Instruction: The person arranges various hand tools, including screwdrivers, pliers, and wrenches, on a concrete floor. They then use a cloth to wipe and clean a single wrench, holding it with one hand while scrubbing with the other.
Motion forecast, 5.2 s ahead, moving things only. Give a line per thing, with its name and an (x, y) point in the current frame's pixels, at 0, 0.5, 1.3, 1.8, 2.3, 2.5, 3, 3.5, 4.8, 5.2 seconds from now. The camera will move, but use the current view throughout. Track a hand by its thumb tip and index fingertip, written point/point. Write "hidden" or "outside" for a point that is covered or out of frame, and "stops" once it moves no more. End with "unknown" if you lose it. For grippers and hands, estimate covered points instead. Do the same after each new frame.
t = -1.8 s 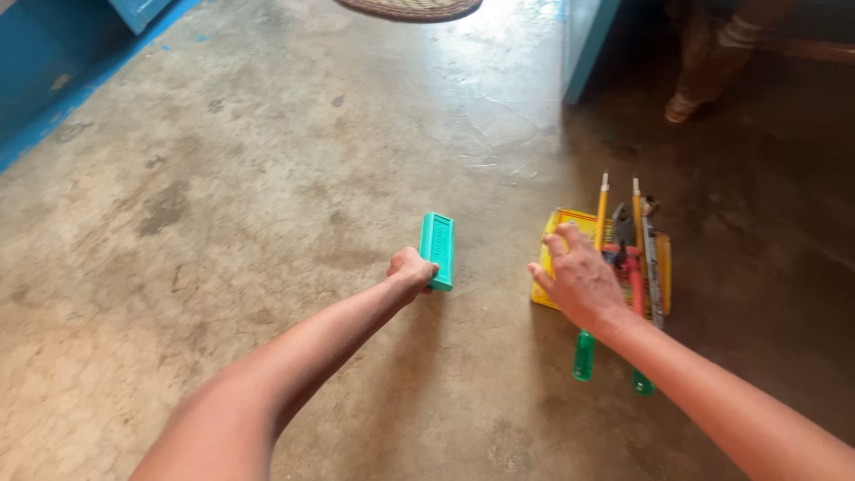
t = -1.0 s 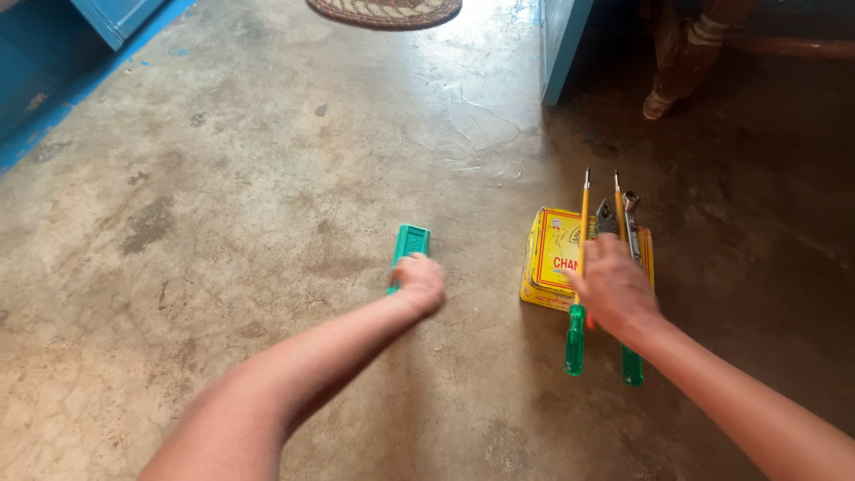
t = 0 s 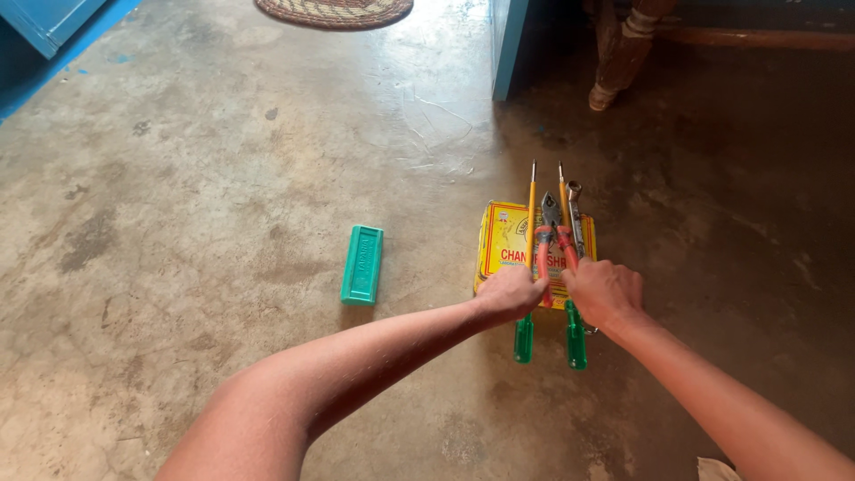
red-handled pliers: (553, 238) (560, 225) (451, 213) (399, 260) (391, 269) (393, 272) (395, 280) stops
long yellow screwdriver with green handle: (529, 259) (529, 259) (529, 259) (529, 259) (529, 259) (529, 259) (529, 259) (514, 266) (413, 290) (417, 287)
left hand: (549, 281)/(535, 298) (559, 277)/(546, 289) (460, 246)/(451, 266) (409, 298)/(399, 312) (396, 326)/(378, 323) (394, 330)/(372, 323) (409, 323)/(385, 296) (511, 320)/(496, 340) (426, 361)/(418, 367) (440, 364)/(420, 375)
right hand: (566, 269)/(584, 279) (573, 254)/(588, 262) (471, 231)/(485, 242) (417, 282)/(435, 288) (399, 310)/(419, 305) (400, 318)/(419, 312) (421, 321)/(427, 303) (507, 300)/(517, 281) (425, 349)/(438, 322) (426, 354)/(444, 337)

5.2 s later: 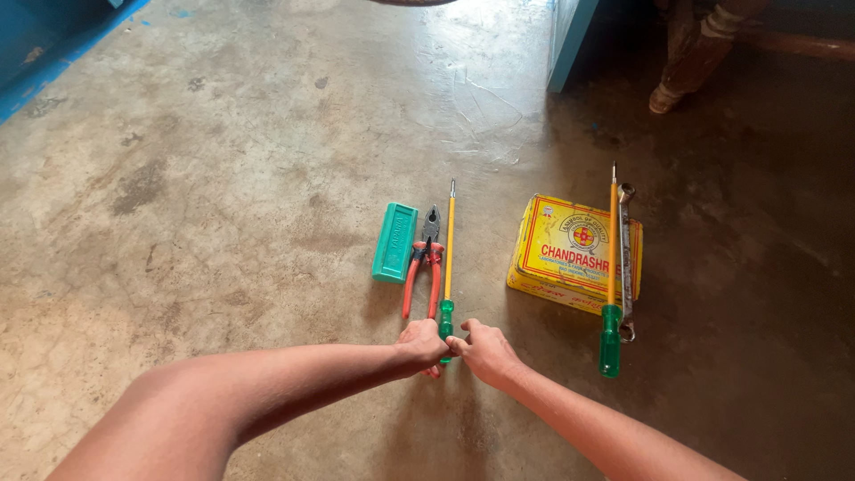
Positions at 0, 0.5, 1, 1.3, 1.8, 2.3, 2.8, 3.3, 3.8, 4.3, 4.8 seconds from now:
long yellow screwdriver with green handle: (612, 269) (612, 269) (612, 269) (612, 269) (612, 269) (601, 262) (554, 261) (547, 266) (539, 259) (490, 262) (470, 272)
left hand: (461, 350)/(439, 359) (460, 350)/(432, 355) (480, 335)/(460, 334) (535, 348)/(520, 355) (578, 352)/(574, 358) (572, 356)/(570, 354) (563, 341)/(556, 352) (544, 339)/(541, 344) (525, 333)/(526, 338) (498, 333)/(498, 340) (481, 337)/(481, 342)
right hand: (448, 338)/(467, 325) (450, 326)/(469, 317) (580, 274)/(583, 254) (601, 292)/(608, 272) (559, 281)/(571, 257) (548, 296)/(572, 267) (530, 295)/(547, 262) (525, 299)/(550, 280) (518, 304)/(530, 275) (487, 307)/(490, 283) (471, 312)/(468, 293)

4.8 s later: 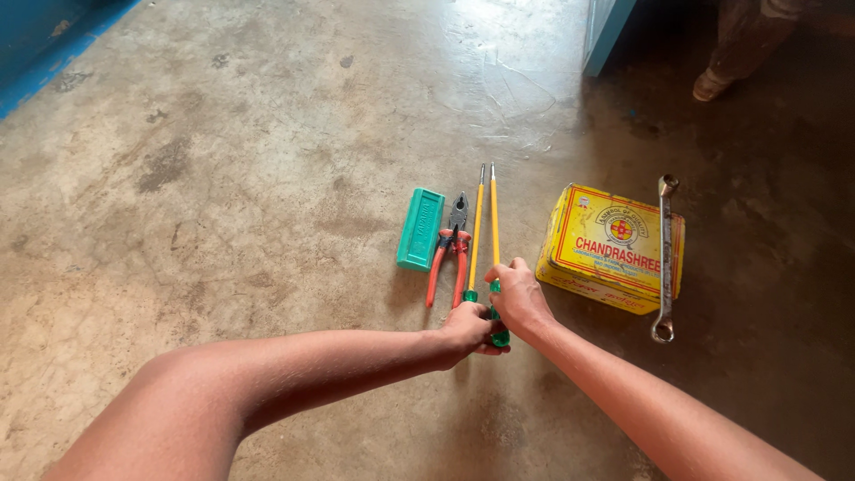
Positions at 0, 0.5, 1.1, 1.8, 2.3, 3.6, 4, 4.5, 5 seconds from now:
long steel ring spanner: (665, 258) (665, 258) (665, 258) (665, 258) (669, 257) (536, 255) (530, 263) (521, 266) (504, 272)
left hand: (504, 322)/(502, 327) (495, 342)/(477, 354) (490, 351)/(475, 353) (508, 349)/(484, 355) (530, 352)/(506, 356) (520, 357)/(499, 361) (525, 352)/(508, 356) (512, 332)/(499, 328) (487, 328)/(484, 326)
right hand: (495, 296)/(492, 277) (486, 314)/(482, 295) (486, 309)/(485, 291) (534, 284)/(534, 273) (625, 300)/(656, 274) (534, 269)/(548, 251) (529, 277)/(538, 262) (518, 286)/(531, 266) (494, 312)/(511, 293)

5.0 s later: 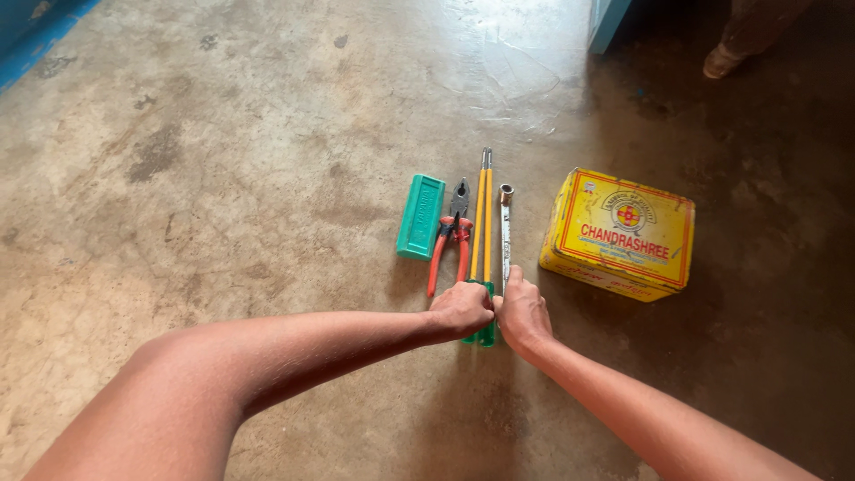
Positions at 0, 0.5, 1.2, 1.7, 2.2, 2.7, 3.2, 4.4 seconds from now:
yellow printed tin lid: (625, 227) (625, 227) (625, 227) (625, 227) (624, 223) (622, 223) (634, 215) (833, 248)
left hand: (489, 313)/(486, 312) (490, 313)/(484, 313) (496, 309)/(490, 307) (514, 265)/(513, 269) (549, 236)/(547, 229) (552, 242)/(545, 229) (565, 223)/(560, 216) (685, 314)/(713, 249)
right hand: (497, 298)/(514, 278) (500, 304)/(519, 286) (500, 302)/(517, 286) (575, 241)/(587, 241) (653, 247)/(665, 257) (669, 245)/(674, 259) (683, 231)/(691, 254) outside

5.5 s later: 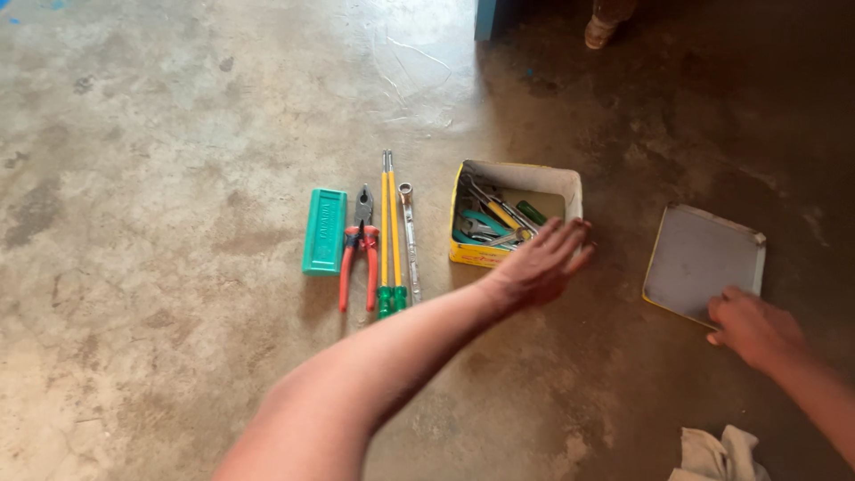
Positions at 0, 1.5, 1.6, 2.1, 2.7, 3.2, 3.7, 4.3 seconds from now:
steel open-ended wrench: hidden (524, 210) (527, 209) (476, 299) (452, 327) (447, 326) (441, 328) (441, 339)
left hand: (564, 273)/(588, 242) (488, 251)/(480, 209) (494, 249)/(491, 209) (446, 305)/(469, 276) (435, 355)/(442, 315) (432, 358)/(442, 309) (430, 342)/(445, 308) (463, 254)/(479, 218)
right hand: (710, 332)/(720, 318) (537, 218)/(533, 209) (538, 217)/(532, 207) (479, 322)/(479, 308) (456, 348)/(460, 331) (450, 343)/(457, 331) (449, 345)/(456, 326) (528, 242)/(524, 238)

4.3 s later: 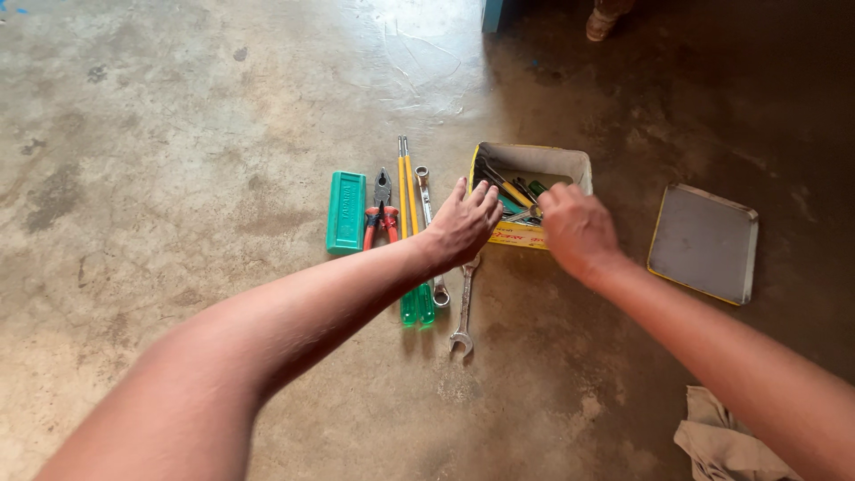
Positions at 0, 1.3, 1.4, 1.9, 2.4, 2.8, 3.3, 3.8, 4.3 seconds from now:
double-ended screwdriver blade with yellow sleeve: (516, 195) (514, 190) (516, 186) (536, 165) (551, 181) (517, 307) (483, 317) stops
left hand: (485, 230)/(500, 195) (482, 241)/(502, 203) (480, 242)/(500, 204) (484, 242)/(502, 208) (482, 254)/(497, 209) (474, 287)/(491, 244) (463, 294)/(478, 252) (469, 290)/(482, 243) (480, 245)/(497, 198)
right hand: (551, 214)/(547, 210) (515, 208)/(530, 193) (517, 203)/(532, 189) (537, 184)/(548, 174) (546, 190)/(558, 176) (512, 308)/(518, 303) (476, 320)/(490, 302) (474, 294)/(496, 283) (511, 224)/(525, 209)

